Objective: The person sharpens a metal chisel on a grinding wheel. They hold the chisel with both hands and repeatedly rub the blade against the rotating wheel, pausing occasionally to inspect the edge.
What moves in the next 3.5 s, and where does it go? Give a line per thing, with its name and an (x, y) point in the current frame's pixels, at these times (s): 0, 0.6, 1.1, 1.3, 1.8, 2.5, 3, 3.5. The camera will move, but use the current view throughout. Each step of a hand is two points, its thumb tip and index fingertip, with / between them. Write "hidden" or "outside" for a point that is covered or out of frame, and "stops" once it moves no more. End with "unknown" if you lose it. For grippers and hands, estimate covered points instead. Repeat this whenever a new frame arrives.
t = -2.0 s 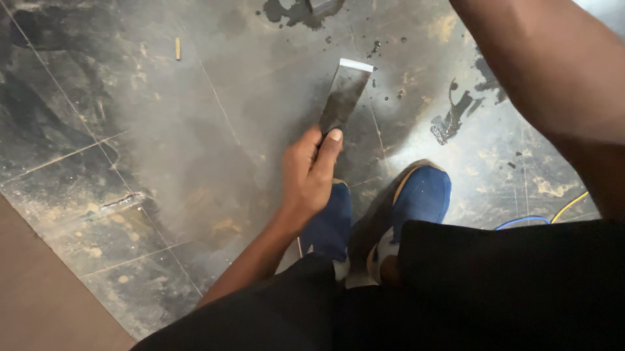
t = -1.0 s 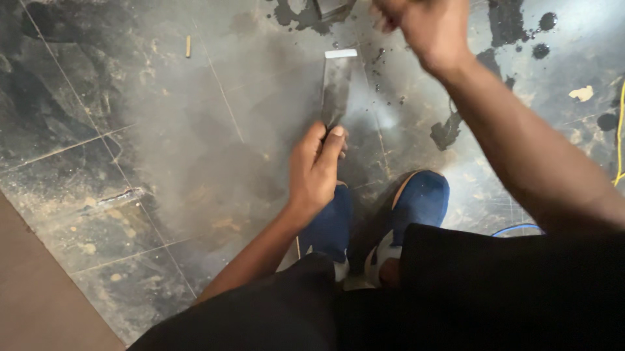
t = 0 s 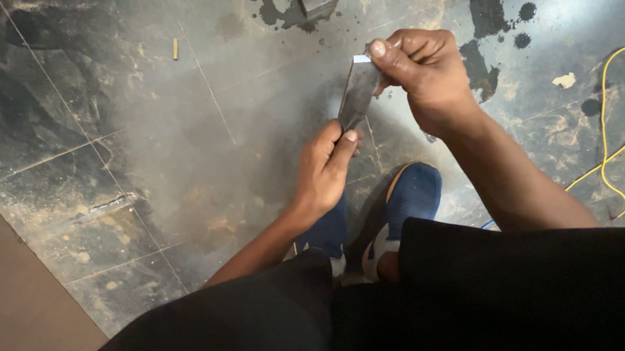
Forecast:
wide metal chisel with wooden handle: (350, 119) (338, 111) (329, 107) (341, 111) (358, 120) (362, 118) (368, 121) (386, 86)
left hand: (353, 134)/(359, 138) (343, 122)/(355, 129) (312, 92)/(345, 105) (338, 110)/(353, 102) (309, 83)/(319, 114) (298, 93)/(322, 115) (307, 105)/(331, 106) (278, 85)/(269, 63)
right hand: (379, 49)/(377, 71) (374, 75)/(375, 79) (362, 108)/(347, 87) (353, 140)/(336, 95) (352, 132)/(354, 110) (365, 137)/(350, 100) (371, 130)/(351, 100) (376, 95)/(353, 68)

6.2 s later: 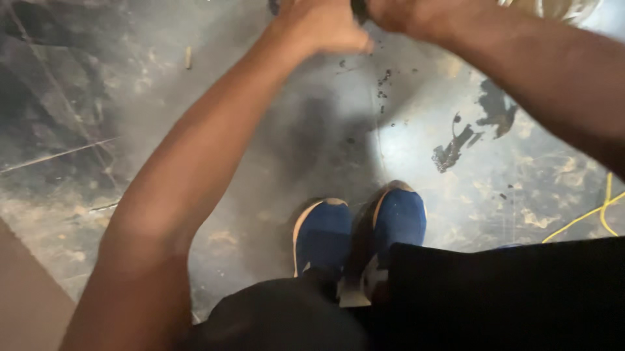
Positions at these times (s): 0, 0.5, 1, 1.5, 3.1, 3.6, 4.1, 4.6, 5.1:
wide metal chisel with wooden handle: hidden (426, 1) (433, 8) (419, 3) outside (426, 36) (437, 37) (424, 1) outside
left hand: (365, 57)/(338, 26) (374, 72)/(341, 10) (365, 94)/(338, 61) (371, 75)/(333, 27) (362, 81)/(336, 21) (365, 97)/(345, 52) (361, 93)/(352, 62) (357, 55)/(349, 32) (331, 51)/(326, 25)
right hand: (402, 8)/outside (384, 3)/outside (386, 5)/outside unknown

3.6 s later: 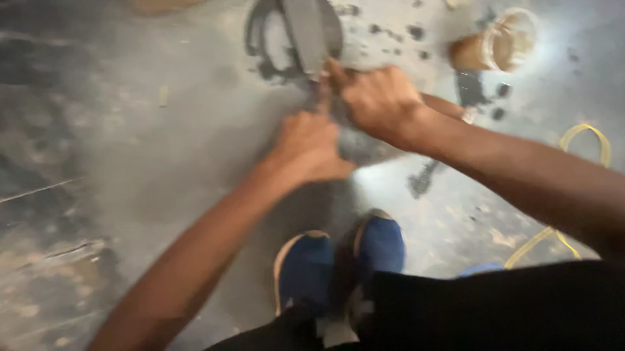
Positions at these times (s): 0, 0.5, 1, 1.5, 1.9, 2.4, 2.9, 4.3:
wide metal chisel with wooden handle: (395, 93) (404, 93) (392, 66) (379, 35) (388, 40) (399, 106) (403, 87) (383, 49)
left hand: (345, 140)/(327, 101) (341, 136)/(333, 109) (338, 104)/(330, 85) (315, 101)/(310, 79) (334, 103)/(326, 69) (336, 149)/(320, 115) (343, 137)/(331, 93) (337, 101)/(321, 72)
right hand: (352, 72)/(337, 45) (364, 66)/(355, 46) (362, 54)/(354, 35) (367, 50)/(363, 35) (359, 49)/(345, 27) (362, 63)/(346, 49) (361, 60)/(349, 38) unknown

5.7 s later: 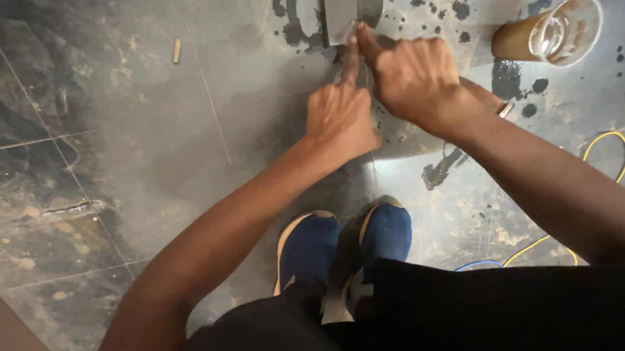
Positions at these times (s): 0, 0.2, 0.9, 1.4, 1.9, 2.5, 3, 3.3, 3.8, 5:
wide metal chisel with wooden handle: (430, 70) (430, 65) (431, 45) (429, 40) (426, 36) (415, 45) (426, 14) (426, 52) (429, 34) (431, 25)
left hand: (356, 118)/(346, 85) (355, 119)/(348, 72) (360, 102)/(352, 63) (363, 64)/(349, 38) (342, 96)/(332, 51) (349, 105)/(335, 64) (352, 70)/(331, 31) (350, 80)/(326, 23) (376, 82)/(352, 41) (353, 84)/(350, 52)
right hand: (393, 58)/(377, 27) (395, 37)/(395, 21) (398, 50)/(389, 30) (398, 73)/(387, 51) (390, 58)/(366, 18) (380, 53)/(368, 21) (377, 21)/(371, 5) (389, 10)/outside (382, 43)/(386, 41) (368, 15)/(384, 6)

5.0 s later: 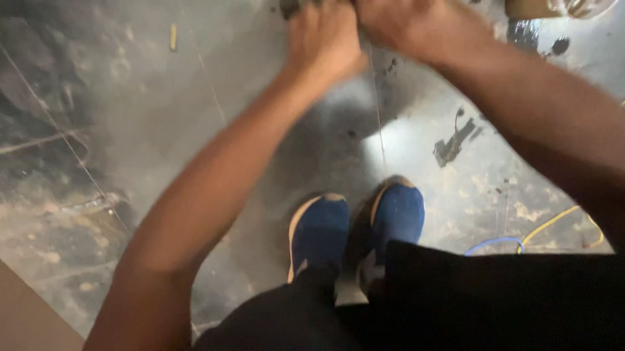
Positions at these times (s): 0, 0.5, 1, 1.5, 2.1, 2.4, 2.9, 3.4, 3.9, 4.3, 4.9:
wide metal chisel with wooden handle: (425, 10) (423, 28) (421, 46) (414, 81) (413, 50) (413, 33) (429, 28) (395, 124) (395, 180) (402, 192) (395, 188)
left hand: (351, 78)/(345, 46) (364, 60)/(351, 22) (360, 61)/(351, 30) (335, 93)/(331, 71) (343, 48)/(342, 35) (334, 50)/(333, 39) (346, 64)/(344, 58) (351, 163)/(349, 124) (392, 210)/(383, 206) (392, 215)/(386, 211) (387, 210)/(376, 211)
right hand: (358, 6)/outside (370, 4)/outside (380, 27)/outside (373, 12)/outside (375, 32)/outside (370, 32)/(362, 4) (365, 42)/(368, 35) (397, 107)/(365, 57) (444, 161)/(434, 147) (469, 178)/(472, 154) (465, 169)/(477, 139)

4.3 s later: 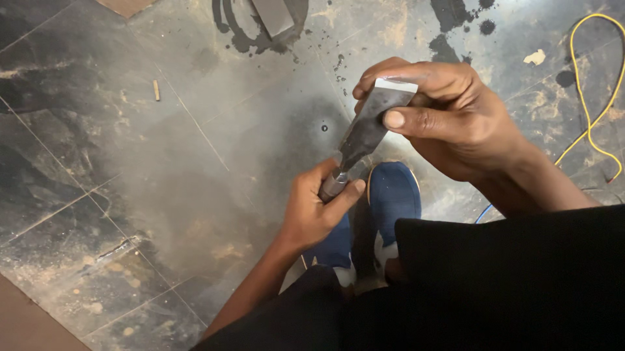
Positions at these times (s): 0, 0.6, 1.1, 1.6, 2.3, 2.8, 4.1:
left hand: (359, 183)/(355, 182) (355, 180)/(348, 184) (351, 180)/(341, 186) (348, 176)/(334, 184) (348, 177)/(336, 186) (349, 180)/(342, 184) (353, 186)/(342, 191)
right hand: (395, 124)/(383, 98) (391, 116)/(382, 83) (403, 93)/(393, 85) (413, 92)/(405, 87) (409, 99)/(405, 86) (405, 96)/(396, 89) (402, 111)/(380, 109)

